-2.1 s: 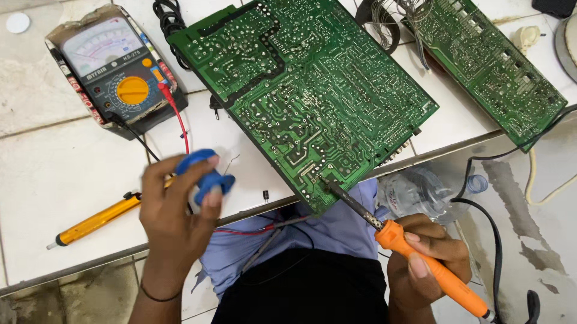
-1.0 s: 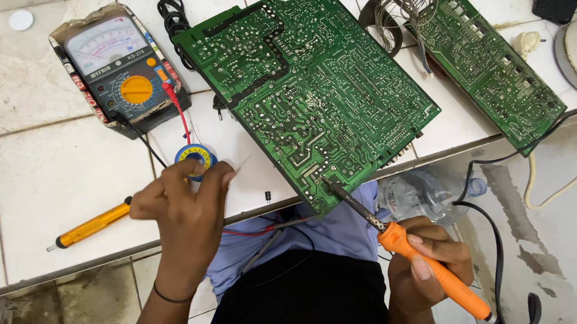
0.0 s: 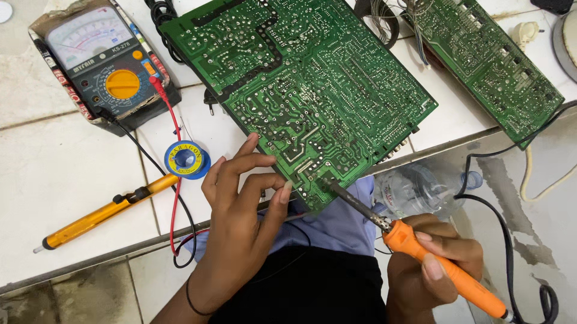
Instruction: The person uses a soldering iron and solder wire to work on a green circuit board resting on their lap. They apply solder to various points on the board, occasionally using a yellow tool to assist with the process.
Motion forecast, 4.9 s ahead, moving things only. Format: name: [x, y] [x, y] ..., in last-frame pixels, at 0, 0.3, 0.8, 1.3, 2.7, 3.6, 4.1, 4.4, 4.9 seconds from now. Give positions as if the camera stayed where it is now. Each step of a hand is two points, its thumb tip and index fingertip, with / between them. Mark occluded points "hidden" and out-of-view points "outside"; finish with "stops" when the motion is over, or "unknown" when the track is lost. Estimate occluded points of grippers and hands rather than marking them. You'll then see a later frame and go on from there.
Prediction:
short piece of solder wire: [303, 183] [303, 177] [303, 174] [309, 172] hidden [311, 173] hidden hidden hidden
left hand: [284, 190]/[286, 187] [287, 185]/[287, 185] [290, 181]/[288, 181] [297, 176]/[292, 179] [280, 162]/[276, 168] [301, 174]/[296, 174] [303, 171]/[297, 178] stops

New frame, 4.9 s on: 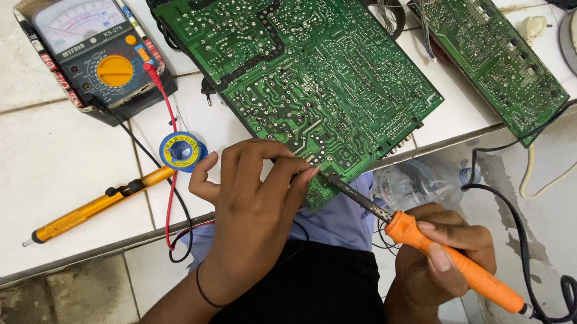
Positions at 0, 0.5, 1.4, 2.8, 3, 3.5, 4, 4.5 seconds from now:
left hand: [309, 166]/[302, 173] [311, 166]/[305, 176] [224, 151]/[227, 148] [81, 144]/[82, 135] [83, 146]/[84, 137] [90, 146]/[92, 141] [94, 145]/[94, 140] [95, 146]/[97, 140]

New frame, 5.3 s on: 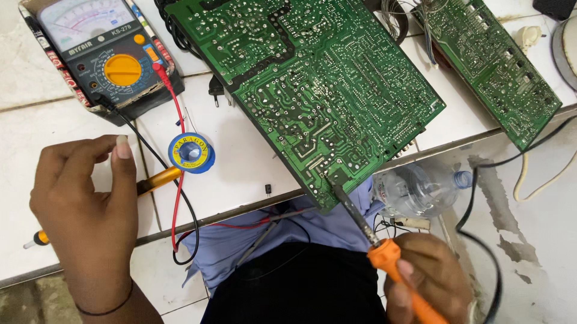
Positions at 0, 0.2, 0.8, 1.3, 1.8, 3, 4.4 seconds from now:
orange-handled soldering iron: [389, 263] [382, 265] [404, 259] [401, 256] [411, 252] [402, 100] [409, 105]
left hand: [121, 145]/[119, 140] [125, 145]/[122, 140] [127, 145]/[123, 139] [130, 145]/[126, 141] [130, 145]/[126, 139] [315, 214]/[306, 216] [316, 216]/[304, 208]
right hand: [405, 286]/[406, 264] [390, 291]/[398, 271] [422, 280]/[421, 266] [422, 277]/[418, 261] [431, 275]/[428, 257] [407, 72]/[411, 85] [419, 77]/[420, 93]

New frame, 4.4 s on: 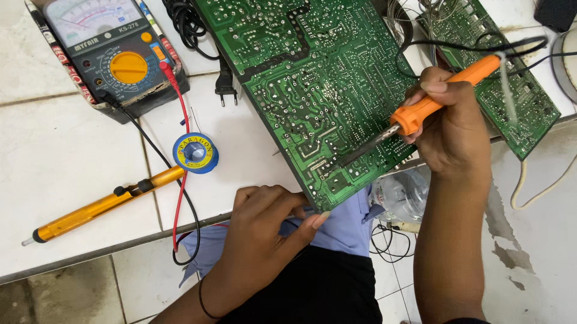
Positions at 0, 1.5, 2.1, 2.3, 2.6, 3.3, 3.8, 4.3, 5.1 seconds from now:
orange-handled soldering iron: [417, 112] [440, 170] [417, 171] [418, 174] [478, 178] [500, 183] [491, 187] [525, 200] [496, 187]
large green circuit board: [315, 83] [320, 85] [321, 82] [321, 82] [323, 86] [300, 128] [300, 143] [301, 136] [301, 136]
left hand: [322, 220]/[310, 211] [319, 220]/[291, 201] [318, 218]/[290, 200] [317, 217]/[287, 204] [321, 208]/[305, 218] [384, 248]/[367, 262] [432, 194]/[417, 232] unknown
right hand: [427, 85]/[428, 101] [478, 179]/[478, 167] [431, 179]/[429, 166] [434, 183]/[431, 171] [500, 193]/[490, 184] [525, 213]/[517, 190] [519, 220]/[510, 196] [549, 233]/[536, 205] [516, 215]/[492, 196]

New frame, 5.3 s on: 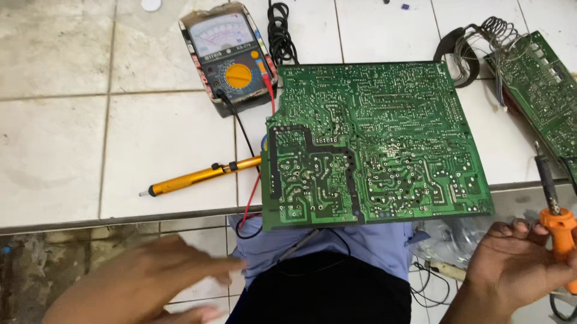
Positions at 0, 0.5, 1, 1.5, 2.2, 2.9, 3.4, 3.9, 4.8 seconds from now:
orange-handled soldering iron: [559, 223] [559, 225] [564, 233] outside outside outside outside outside outside
large green circuit board: [373, 144] [373, 144] [373, 144] [362, 145] [377, 130] [370, 153] [400, 135] [396, 129] [494, 80]
left hand: [214, 316]/[244, 271] [220, 239]/[238, 221] [246, 120]/[242, 92] [252, 129]/[230, 76] [297, 160]/[285, 176] [359, 242]/[341, 211] [353, 169]/[333, 150] [311, 138]/[292, 137] [427, 64]/[413, 65]
right hand: [575, 245]/[554, 227] outside/[572, 231] outside/[576, 240] outside unknown

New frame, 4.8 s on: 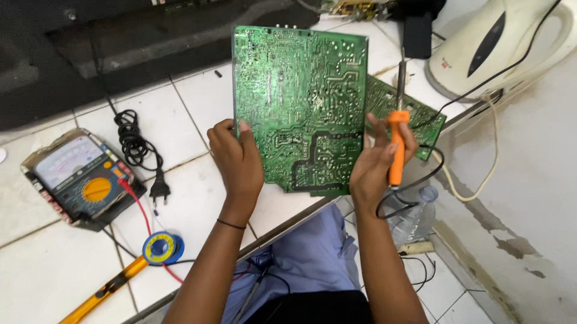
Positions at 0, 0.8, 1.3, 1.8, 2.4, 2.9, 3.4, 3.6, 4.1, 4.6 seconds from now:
blue solder spool with yellow label: [162, 248] [162, 248] [176, 237] [268, 312] [274, 290] [266, 239] [261, 248] [270, 263] [257, 227] [261, 197]
orange-handled soldering iron: [398, 121] hidden hidden [358, 279] [349, 259] [356, 219] [353, 199] [375, 202] [414, 236] [420, 236]
left hand: [242, 124]/[239, 125] [106, 198]/[99, 183] [182, 250]/[145, 229] [275, 312]/[274, 253] [294, 284]/[270, 228] [287, 226]/[266, 189] [284, 227]/[266, 193] [296, 252]/[290, 217] [291, 227]/[278, 204] [287, 208]/[285, 185]
right hand: [393, 146]/[401, 128] [458, 182]/[465, 174] [445, 186]/[439, 182] outside/[320, 318] [294, 315]/[320, 302] [293, 251]/[315, 232] [298, 213]/[318, 218] [320, 212]/[341, 224] [352, 243]/[378, 261] [358, 236]/[382, 256]

